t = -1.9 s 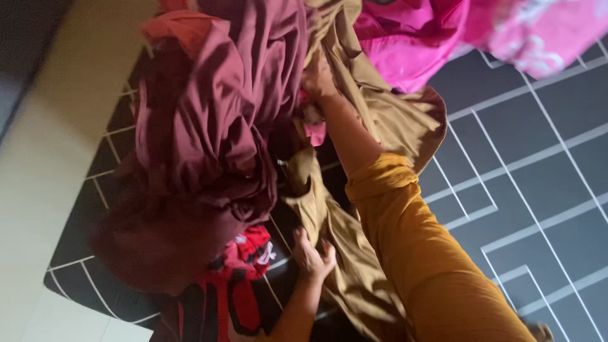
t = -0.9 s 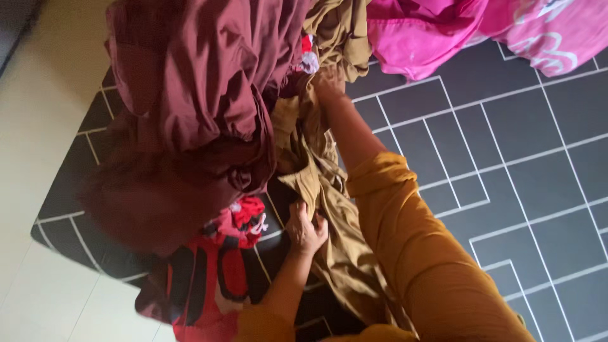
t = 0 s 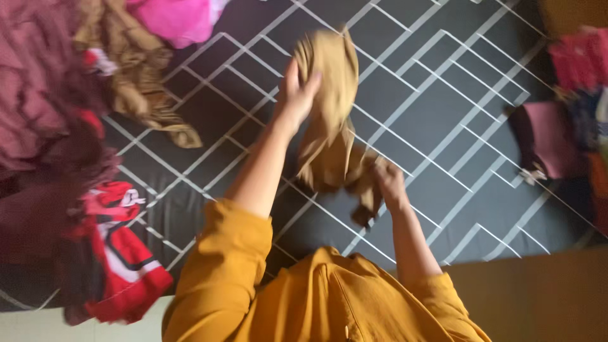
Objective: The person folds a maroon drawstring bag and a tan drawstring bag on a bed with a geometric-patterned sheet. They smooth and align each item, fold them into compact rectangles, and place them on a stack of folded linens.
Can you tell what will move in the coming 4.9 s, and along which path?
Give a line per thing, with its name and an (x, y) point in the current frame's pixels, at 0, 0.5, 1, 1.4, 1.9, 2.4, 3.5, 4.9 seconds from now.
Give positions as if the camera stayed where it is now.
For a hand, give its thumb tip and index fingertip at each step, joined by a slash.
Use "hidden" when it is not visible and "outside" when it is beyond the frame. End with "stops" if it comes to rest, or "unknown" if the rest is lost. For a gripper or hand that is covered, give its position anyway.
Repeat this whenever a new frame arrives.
tan drawstring bolster cover: (328, 119) (408, 72) (430, 87) (478, 103) (500, 140) (492, 149) (534, 185) (370, 198)
left hand: (317, 78)/(299, 57) (381, 182)/(385, 158) (410, 171)/(414, 166) (493, 160)/(482, 154) (517, 204)/(501, 189) (543, 289)/(544, 289) (526, 247)/(543, 229) (330, 181)/(305, 158)
right hand: (373, 167)/(370, 162) (410, 191)/(405, 181) (432, 172)/(436, 162) (536, 164)/(539, 160) (485, 134)/(484, 131) (466, 148)/(464, 144) (461, 140)/(457, 136) (493, 164)/(496, 152)

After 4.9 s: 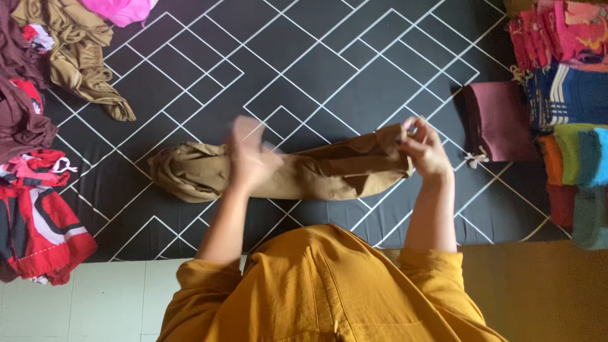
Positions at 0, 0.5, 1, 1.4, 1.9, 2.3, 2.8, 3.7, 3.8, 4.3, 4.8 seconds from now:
tan drawstring bolster cover: (290, 173) (300, 93) (265, 121) (264, 127) (272, 125) (283, 135) (289, 135) (254, 130) (257, 145) (289, 152) (244, 134)
left hand: (260, 159)/(232, 135) (193, 120)/(194, 114) (328, 175)/(323, 166) (320, 180)/(316, 174) (288, 186)/(295, 178) (329, 206)/(332, 204) (245, 160)/(233, 141) (111, 139)/(123, 135) (103, 133)/(115, 125) (215, 174)/(203, 171) (115, 138)/(113, 134)
right hand: (403, 137)/(408, 126) (421, 120)/(431, 102) (354, 166)/(343, 161) (345, 149)/(343, 126) (361, 97)/(354, 88) (382, 101)/(377, 99) (420, 88)/(413, 83) (406, 126)/(398, 117) (414, 129)/(406, 122) (287, 172)/(288, 162) (322, 120)/(320, 115)

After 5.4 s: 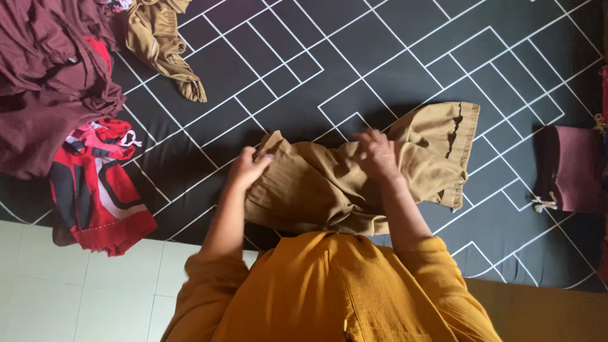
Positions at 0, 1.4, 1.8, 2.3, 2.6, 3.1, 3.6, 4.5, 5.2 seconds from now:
tan drawstring bolster cover: (356, 176) (363, 153) (368, 150) (366, 146) (365, 146) (359, 142) (360, 148) (372, 147) (373, 145)
left hand: (268, 155)/(259, 155) (263, 144)/(251, 134) (261, 140)/(255, 138) (275, 133)/(265, 121) (276, 133)/(268, 117) (271, 130)/(271, 123) (263, 141)/(257, 133) (281, 121)/(277, 109) (267, 75)/(271, 75)
right hand: (357, 156)/(358, 140) (283, 104)/(286, 84) (302, 86)/(296, 80) (287, 123)/(288, 119) (276, 164)/(272, 156) (283, 174)/(277, 167) (284, 182)/(279, 179) (299, 168)/(294, 168) (324, 188)/(322, 188)

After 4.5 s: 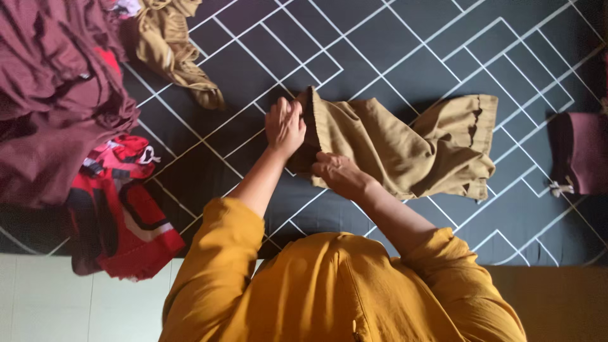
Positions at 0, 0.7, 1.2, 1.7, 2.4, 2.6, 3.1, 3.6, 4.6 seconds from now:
tan drawstring bolster cover: (399, 147) (402, 146) (385, 157) (378, 147) (433, 157) (431, 141) (426, 106) (371, 136) (398, 151)
left hand: (299, 124)/(295, 112) (282, 76)/(286, 76) (332, 156)/(335, 150) (397, 186)/(397, 184) (335, 111)/(346, 97) (311, 70)/(322, 54) (266, 142)/(271, 135) (387, 194)/(397, 191) (507, 147)/(496, 137)
right hand: (325, 174)/(319, 174) (362, 197)/(360, 197) (461, 167)/(455, 156) (508, 213)/(508, 201) (565, 160)/(560, 158) (605, 121)/(602, 122) (575, 165)/(575, 167) (519, 201)/(514, 209) (514, 234)/(511, 234)

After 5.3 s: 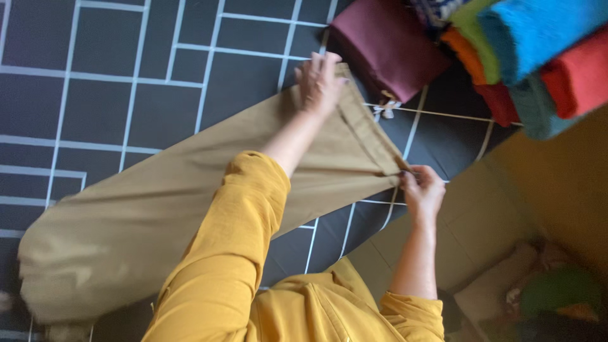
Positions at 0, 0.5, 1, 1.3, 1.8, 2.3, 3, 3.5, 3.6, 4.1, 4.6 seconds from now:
tan drawstring bolster cover: (204, 195) (199, 189) (182, 192) (138, 230) (151, 233) (138, 237) (101, 266) (135, 249) (144, 245) (145, 239) (166, 224)
left hand: (342, 80)/(337, 62) (110, 242)/(79, 242) (84, 277)/(65, 282) outside (81, 325)/(63, 332) outside outside outside outside (111, 314)/(83, 305) (199, 257)/(180, 236)
right hand: (406, 174)/(408, 170) (307, 134)/(306, 119) (104, 269)/(94, 260) (152, 250)/(147, 245) (35, 244)/(36, 240) (4, 254)/outside (2, 281)/outside outside outside (70, 276)/(37, 262) (225, 203)/(216, 181)

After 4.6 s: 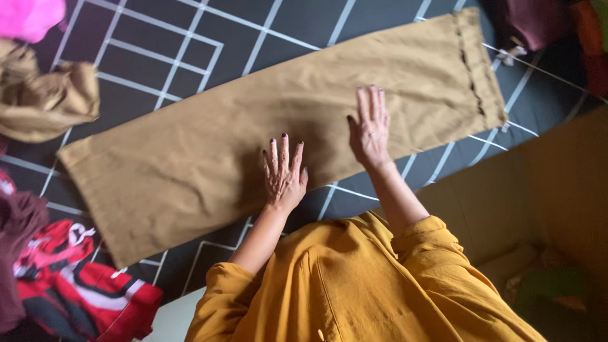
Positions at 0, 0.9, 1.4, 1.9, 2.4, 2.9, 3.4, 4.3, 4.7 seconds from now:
tan drawstring bolster cover: (285, 128) (302, 119) (319, 113) (315, 118) (310, 123) (318, 119) (301, 122) (216, 127) (202, 148)
left hand: (306, 170)/(300, 143) (312, 186)/(316, 175) (314, 180)/(315, 179) (288, 110)/(290, 108) (262, 79)/(258, 77) (303, 91)/(288, 63) (315, 119)/(301, 94) (88, 173)/(105, 157) (123, 176)/(101, 152)
right hand: (350, 119)/(361, 89) (501, 97)/(514, 103) (533, 88)/(542, 87) (514, 50)/(514, 43) (491, 14)/(495, 7) (457, 36)/(478, 5) (483, 98)/(496, 98) (127, 203)/(110, 182) (123, 219)/(106, 203)

